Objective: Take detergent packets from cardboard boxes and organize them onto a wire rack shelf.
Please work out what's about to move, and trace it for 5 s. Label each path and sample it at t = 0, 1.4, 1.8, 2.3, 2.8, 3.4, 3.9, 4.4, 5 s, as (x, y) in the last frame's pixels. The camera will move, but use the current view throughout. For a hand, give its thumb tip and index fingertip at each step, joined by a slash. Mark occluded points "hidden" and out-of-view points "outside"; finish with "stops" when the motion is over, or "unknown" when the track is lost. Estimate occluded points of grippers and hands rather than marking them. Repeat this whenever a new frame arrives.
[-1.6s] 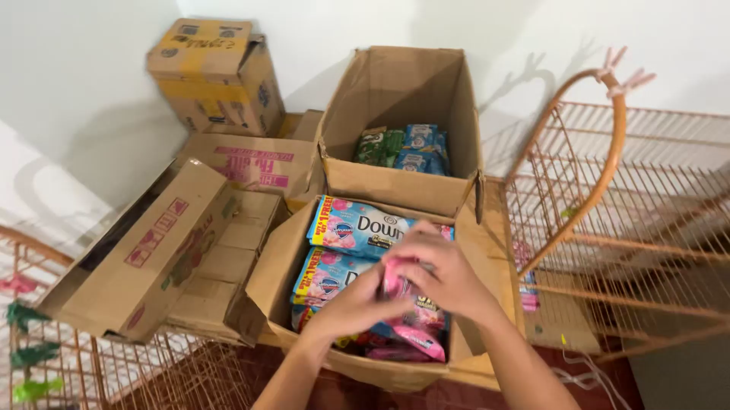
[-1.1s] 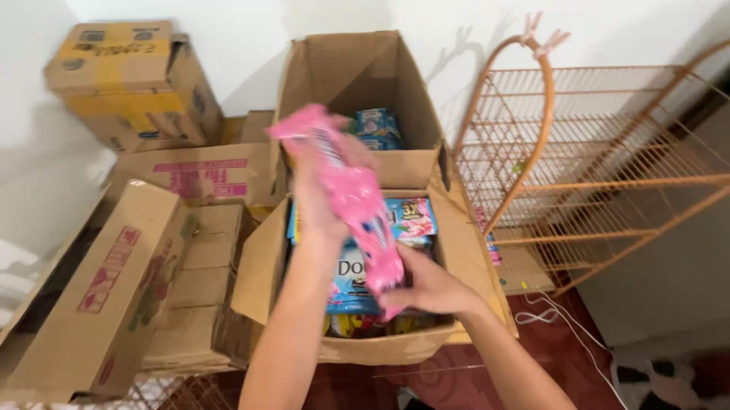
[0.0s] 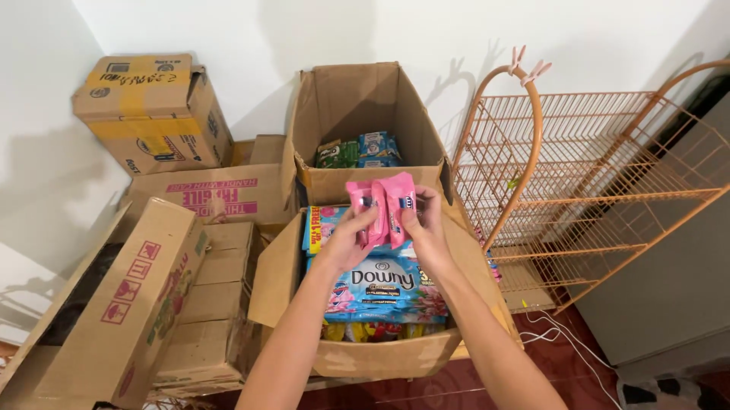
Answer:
pink detergent packet strip: (382, 210) (400, 223) (398, 230) (441, 243) (652, 323) outside (662, 316) (563, 300) (524, 278)
left hand: (370, 208)/(383, 197) (379, 225)/(397, 198) (391, 233)/(389, 206) (452, 258)/(429, 227) (662, 337)/(636, 308) outside/(711, 340) (658, 296)/(630, 298) (569, 313)/(547, 298) (526, 285)/(513, 264)
right hand: (405, 209)/(410, 188) (414, 226)/(420, 216) (420, 228)/(417, 220) (455, 266)/(451, 233) (687, 333)/(686, 306) outside (678, 335)/(666, 297) (583, 309)/(569, 286) (530, 289)/(527, 271)

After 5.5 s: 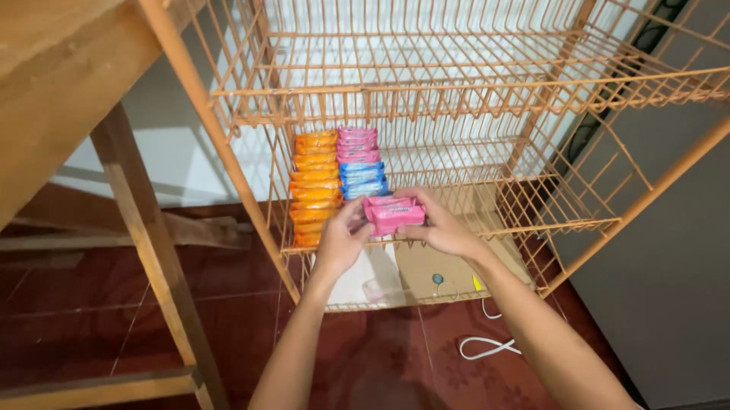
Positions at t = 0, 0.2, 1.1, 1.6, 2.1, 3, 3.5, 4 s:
pink detergent packet strip: (394, 213) (413, 216) (369, 155) (361, 116) (352, 106) (348, 97) (352, 97) (342, 115)
left hand: (373, 228)/(364, 197) (374, 229)/(367, 201) (360, 175)/(345, 157) (367, 128)/(342, 105) (332, 104)/(335, 95) (339, 113)/(336, 109) (355, 110)/(339, 94) (353, 119)/(345, 110)
right hand: (399, 231)/(397, 196) (429, 231)/(418, 199) (374, 172)/(390, 132) (375, 124)/(388, 95) (363, 118)/(374, 88) (356, 103)/(369, 75) (360, 115)/(370, 79) (371, 123)/(370, 119)

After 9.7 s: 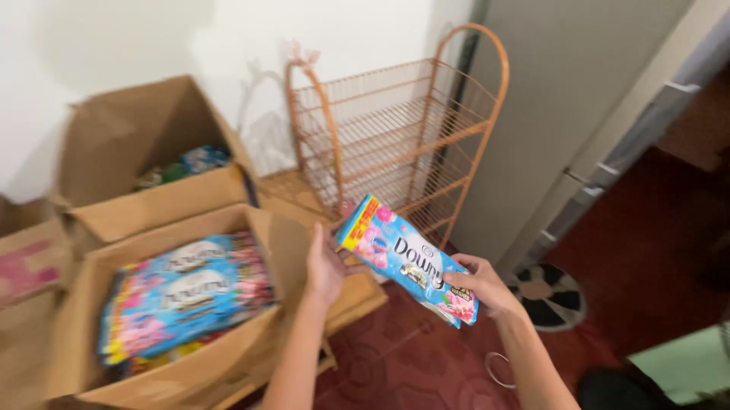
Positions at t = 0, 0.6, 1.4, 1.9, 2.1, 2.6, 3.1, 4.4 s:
blue Downy sachet strip: (408, 260) (537, 286) (481, 249) (422, 263) (410, 271) (383, 254) (345, 232) (344, 234)
left hand: (320, 225)/(347, 217) (492, 269)/(484, 272) (447, 239)/(441, 251) (384, 262)/(392, 254) (382, 261)/(390, 254) (369, 260)/(369, 254) (349, 256)/(350, 254) (361, 255)/(352, 249)
right hand: (446, 277)/(440, 268) (576, 271)/(562, 268) (498, 244)/(498, 252) (440, 273)/(429, 269) (421, 280)/(412, 271) (390, 260)/(382, 249) (352, 240)/(350, 228) (342, 244)/(343, 230)

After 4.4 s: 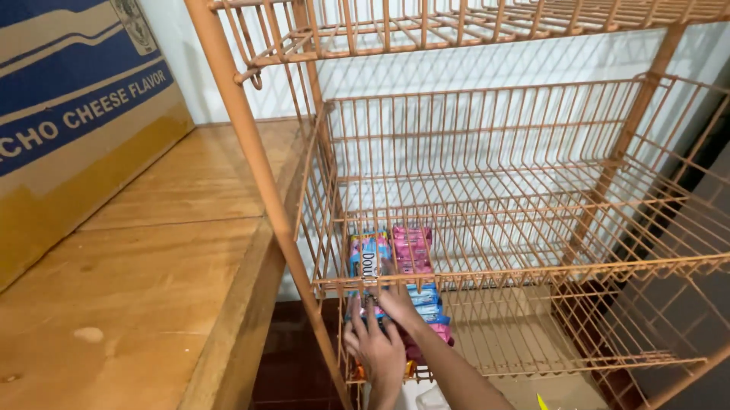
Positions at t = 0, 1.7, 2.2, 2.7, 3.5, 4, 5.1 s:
blue Downy sachet strip: (370, 264) (360, 276) (360, 276) (360, 276) hidden hidden hidden
left hand: (387, 321)/(371, 301) (439, 403)/(410, 380) unknown
right hand: (369, 287)/(383, 261) (454, 313)/(431, 312) outside unknown

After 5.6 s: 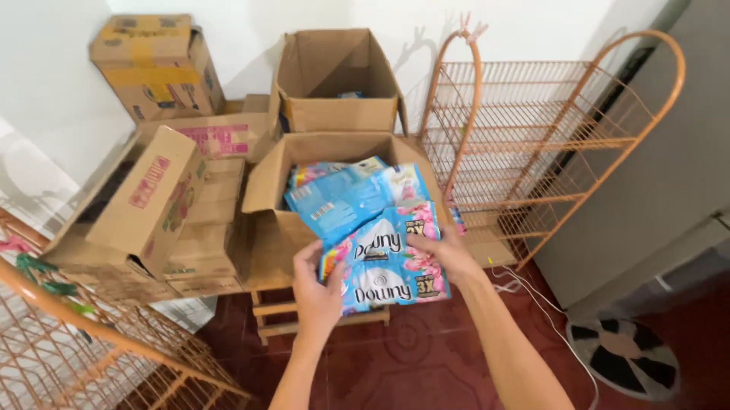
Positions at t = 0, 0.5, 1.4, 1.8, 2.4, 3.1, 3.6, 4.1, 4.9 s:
blue Downy sachet strip: (376, 239) (472, 328) (424, 348) (408, 355) (413, 294) (385, 333) (398, 313) (448, 333) (481, 354)
left hand: (343, 262)/(320, 244) (441, 394)/(404, 374) (387, 325)/(380, 327) (353, 321)/(357, 305) (381, 303)/(385, 302) (383, 297)/(381, 293) (346, 281)/(328, 276) (375, 328)/(378, 328) (386, 370)/(440, 353)
right hand: (414, 239)/(416, 226) (552, 353)/(519, 292) (477, 325)/(472, 326) (463, 298)/(455, 301) (472, 267)/(466, 257) (388, 312)/(389, 297) (389, 296)/(399, 297) (451, 299)/(443, 308) (532, 287)/(528, 295)

